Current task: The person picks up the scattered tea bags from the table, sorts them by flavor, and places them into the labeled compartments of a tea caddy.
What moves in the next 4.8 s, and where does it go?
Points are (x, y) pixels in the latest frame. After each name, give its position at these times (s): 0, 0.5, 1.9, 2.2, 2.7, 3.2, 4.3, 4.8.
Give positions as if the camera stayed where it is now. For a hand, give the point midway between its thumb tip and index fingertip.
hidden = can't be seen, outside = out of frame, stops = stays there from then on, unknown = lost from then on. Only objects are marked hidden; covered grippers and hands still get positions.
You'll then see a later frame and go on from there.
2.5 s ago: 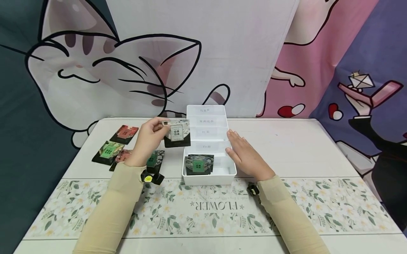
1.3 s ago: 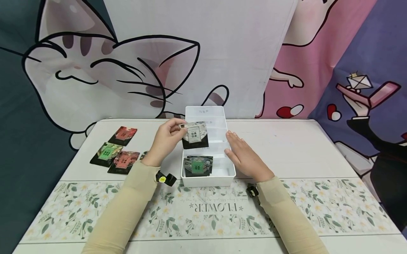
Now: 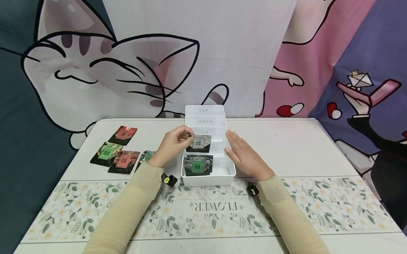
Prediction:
left hand: (193, 137) (193, 140) (190, 138) (187, 136) (176, 133) (165, 135) (150, 148) (153, 154)

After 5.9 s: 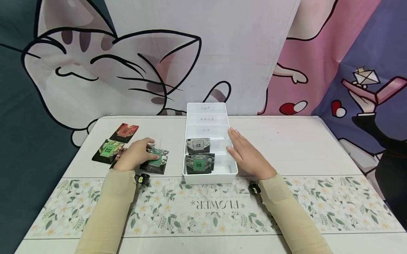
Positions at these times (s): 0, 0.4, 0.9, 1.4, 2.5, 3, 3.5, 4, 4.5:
dark green and black tea bag: (155, 160) (155, 161) (156, 158) (160, 155) (164, 149) (166, 145) (167, 140) (166, 132) (169, 125)
left hand: (155, 150) (156, 153) (157, 150) (158, 147) (162, 141) (163, 138) (164, 132) (163, 123) (166, 116)

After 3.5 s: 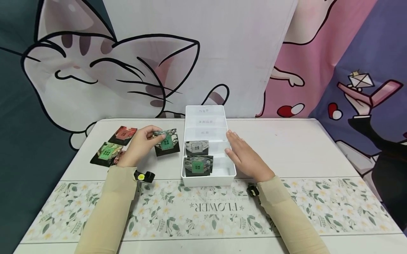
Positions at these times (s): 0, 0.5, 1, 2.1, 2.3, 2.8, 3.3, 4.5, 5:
dark green and black tea bag: (166, 142) (165, 134) (168, 127) (187, 112) (191, 111) (197, 113) (197, 116) (196, 121) (196, 121)
left hand: (163, 134) (162, 126) (165, 118) (183, 104) (187, 104) (192, 105) (193, 109) (190, 112) (188, 111)

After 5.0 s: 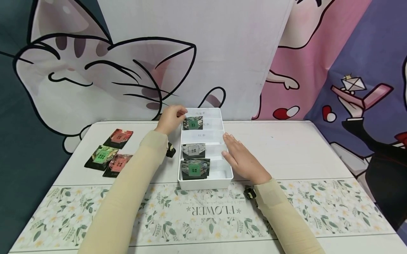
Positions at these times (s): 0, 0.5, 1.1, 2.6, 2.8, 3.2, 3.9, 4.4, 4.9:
red and black tea bag: (118, 164) (118, 164) (118, 164) (118, 164) (118, 164) (118, 164) (120, 165) (125, 164) (131, 163)
left hand: (185, 113) (179, 114) (172, 119) (135, 134) (131, 139) (126, 148) (120, 154) (122, 155) (126, 154)

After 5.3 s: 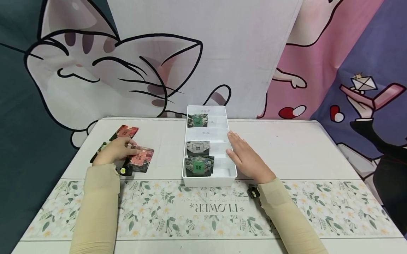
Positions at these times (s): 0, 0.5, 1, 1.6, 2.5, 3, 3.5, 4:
red and black tea bag: (140, 158) (145, 157) (149, 154) (154, 151) (158, 145) (161, 140) (164, 137) (167, 134)
left hand: (136, 150) (142, 148) (146, 145) (150, 142) (154, 137) (155, 133) (156, 130) (160, 126)

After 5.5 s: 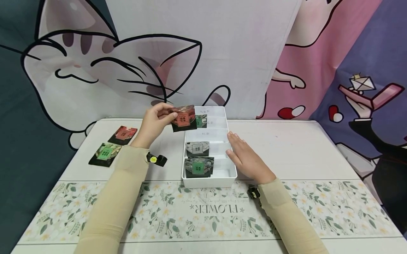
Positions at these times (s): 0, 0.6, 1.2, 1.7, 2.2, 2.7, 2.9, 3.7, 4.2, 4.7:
red and black tea bag: (183, 119) (192, 119) (198, 122) (199, 127) (198, 129) (197, 131) (198, 131) (197, 134) stops
left hand: (175, 111) (185, 113) (192, 117) (193, 121) (193, 124) (193, 126) (193, 126) (189, 122) (181, 120) (169, 121)

